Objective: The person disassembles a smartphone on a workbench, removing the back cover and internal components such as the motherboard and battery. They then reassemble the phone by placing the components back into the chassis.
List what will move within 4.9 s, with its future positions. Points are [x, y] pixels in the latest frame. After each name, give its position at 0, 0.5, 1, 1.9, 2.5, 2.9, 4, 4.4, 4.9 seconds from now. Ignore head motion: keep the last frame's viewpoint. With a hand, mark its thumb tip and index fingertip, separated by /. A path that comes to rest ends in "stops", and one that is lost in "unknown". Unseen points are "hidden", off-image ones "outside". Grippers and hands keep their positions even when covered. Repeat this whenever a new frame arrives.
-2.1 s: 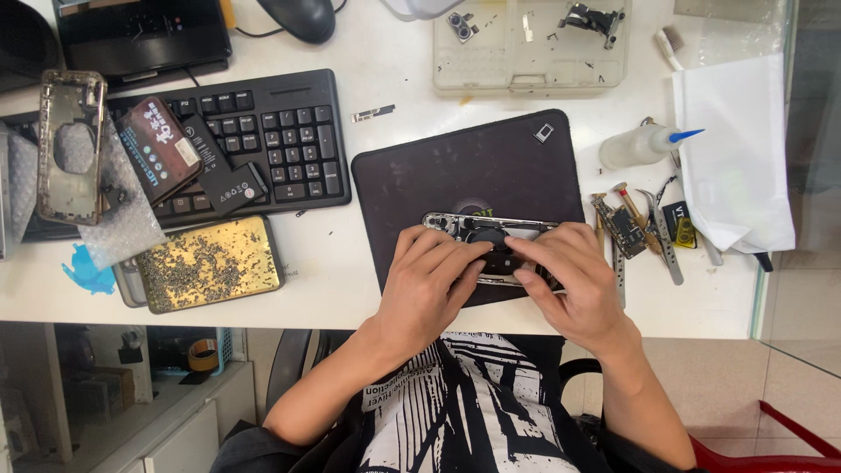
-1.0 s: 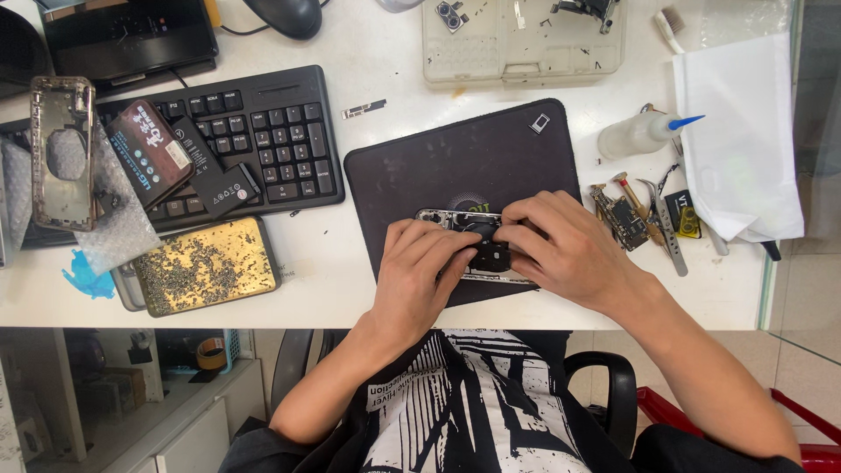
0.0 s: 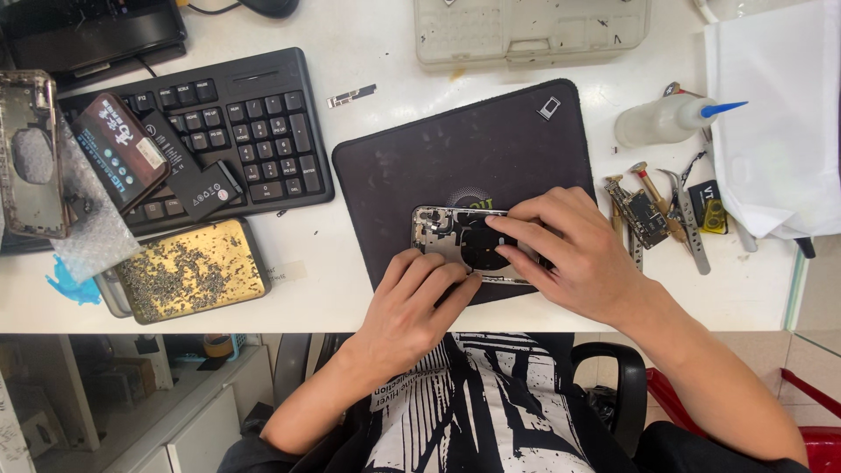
left hand: [458, 299]/[473, 273] [460, 298]/[476, 271] [460, 295]/[476, 273] [461, 240]/[459, 232] [456, 238]/[455, 233] [458, 238]/[454, 234] [467, 256]/[463, 232] [472, 287]/[466, 255] [466, 291]/[463, 256]
right hand: [502, 252]/[495, 221] [501, 248]/[496, 216] [502, 248]/[498, 219] [523, 243]/[507, 225] [506, 254]/[503, 232] [512, 245]/[507, 229] [508, 247]/[506, 230] [514, 269]/[508, 247] [516, 273]/[513, 248]

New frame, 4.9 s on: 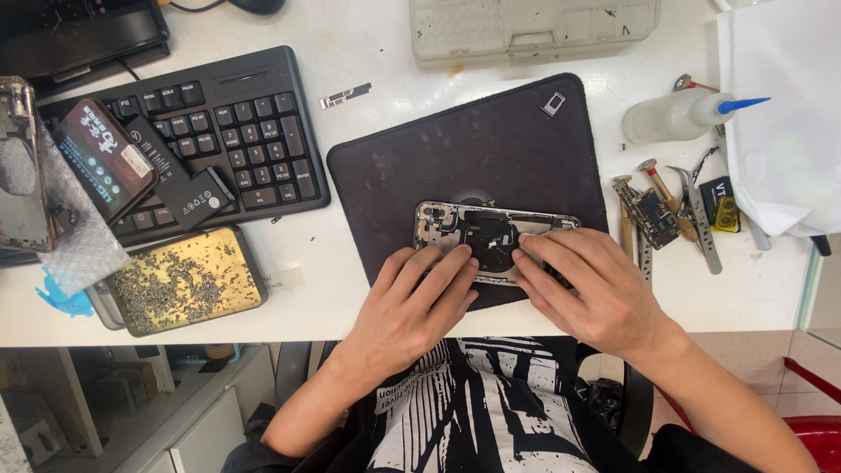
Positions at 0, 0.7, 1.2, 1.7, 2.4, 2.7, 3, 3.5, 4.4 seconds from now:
open smartphone chassis: [497, 246] [500, 247] [501, 248] [504, 252] [491, 267] [483, 268] [483, 275] [493, 270] [460, 270]
phone motherboard: [648, 217] [648, 217] [648, 217] [649, 219] [579, 244] [513, 259] [530, 251] [557, 230] [544, 191]
left hand: [471, 297]/[467, 261] [461, 299]/[469, 259] [461, 299]/[466, 262] [472, 293]/[454, 224] [456, 314]/[432, 243] [427, 288]/[418, 267] [423, 280]/[413, 250] [433, 285]/[419, 242] [412, 315]/[401, 295]
right hand: [522, 278]/[519, 252] [521, 292]/[515, 265] [529, 297]/[526, 269] [644, 239]/[667, 203] [568, 265]/[579, 226] [510, 279]/[499, 247] [527, 267]/[521, 234] [552, 245]/[554, 208] [475, 263]/[453, 241]

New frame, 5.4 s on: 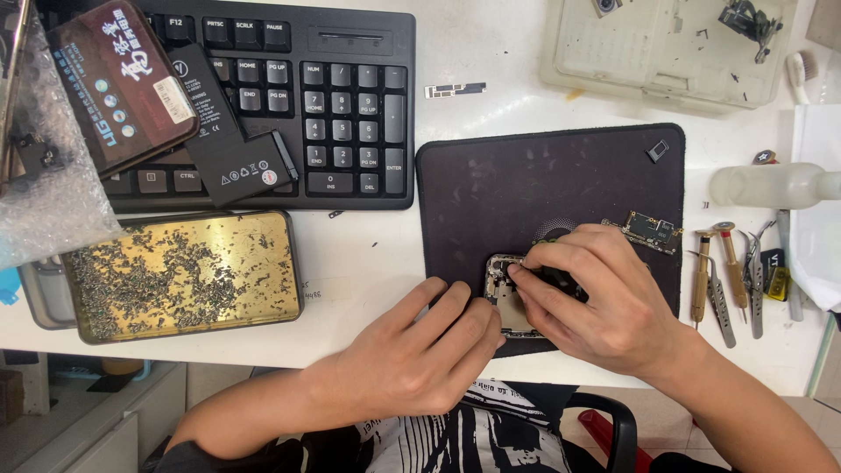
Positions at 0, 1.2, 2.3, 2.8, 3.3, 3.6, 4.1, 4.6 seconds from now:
open smartphone chassis: [568, 298] [584, 297] [576, 294] [574, 299] [588, 298] stops
phone motherboard: [647, 233] [647, 233] [647, 233] [647, 233] [667, 229] [659, 224] stops
left hand: [488, 337]/[491, 314] [504, 339]/[504, 264] [489, 346]/[506, 268] [460, 339]/[492, 265] [478, 339]/[492, 267] [478, 346]/[498, 273] [487, 351]/[495, 273] [489, 349]/[498, 273]
right hand: [525, 286]/[518, 272] [530, 284]/[532, 272] [532, 288]/[531, 268] [604, 275]/[595, 258] [674, 256]/[677, 225] [674, 262]/[673, 224] [671, 249]/[664, 214] [675, 257]/[667, 211]

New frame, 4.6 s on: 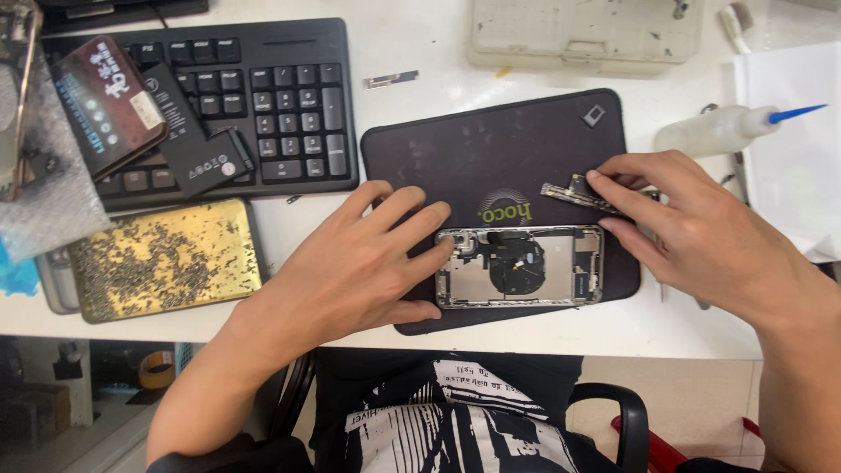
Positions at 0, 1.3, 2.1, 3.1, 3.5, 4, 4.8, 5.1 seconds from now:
phone motherboard: [587, 193] [506, 246] [500, 244] stops
left hand: [433, 320]/[435, 247] [431, 316]/[434, 243] [437, 313]/[433, 247] [446, 294]/[438, 249] [454, 282]/[442, 249] [457, 277]/[442, 249] [461, 270]/[439, 251] [461, 271]/[439, 250]
right hand: [614, 225]/[595, 179] [521, 268]/[511, 245] [518, 262]/[511, 246] [521, 262]/[517, 253] [521, 266]/[515, 259] [524, 266]/[518, 261] [515, 271]/[504, 259] [523, 275]/[500, 263]

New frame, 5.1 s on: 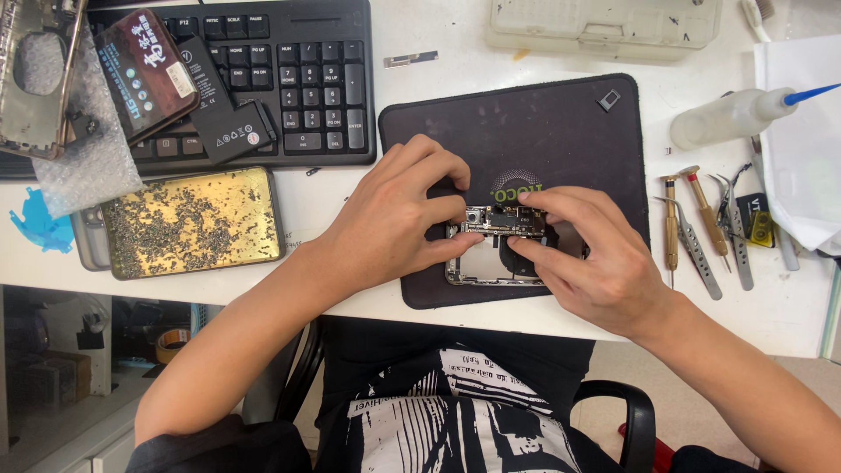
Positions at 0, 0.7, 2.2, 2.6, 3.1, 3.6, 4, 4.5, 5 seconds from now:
left hand: [472, 246]/[452, 225] [473, 243]/[451, 224] [466, 270]/[449, 230] [464, 268]/[446, 232] [473, 249]/[455, 229] stops
right hand: [533, 253]/[511, 238] [531, 266]/[504, 244] [530, 244]/[516, 224] [530, 245]/[518, 222] [525, 249]/[516, 222] [550, 252]/[544, 236] [553, 257]/[554, 246] [546, 266]/[544, 252] [548, 262]/[549, 247]

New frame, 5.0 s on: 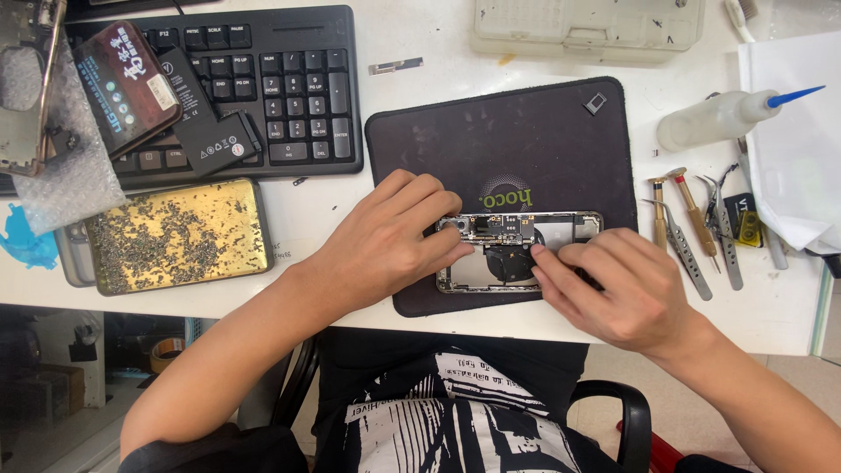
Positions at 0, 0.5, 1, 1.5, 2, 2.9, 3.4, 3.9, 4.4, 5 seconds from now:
right hand: [536, 267]/[537, 252] [527, 263]/[533, 245] [543, 256]/[555, 243] [531, 267]/[532, 250] [540, 259]/[550, 244] [549, 251]/[565, 239] [529, 256]/[539, 237] [536, 262]/[534, 245] [482, 271]/[493, 252] [482, 271]/[494, 251]

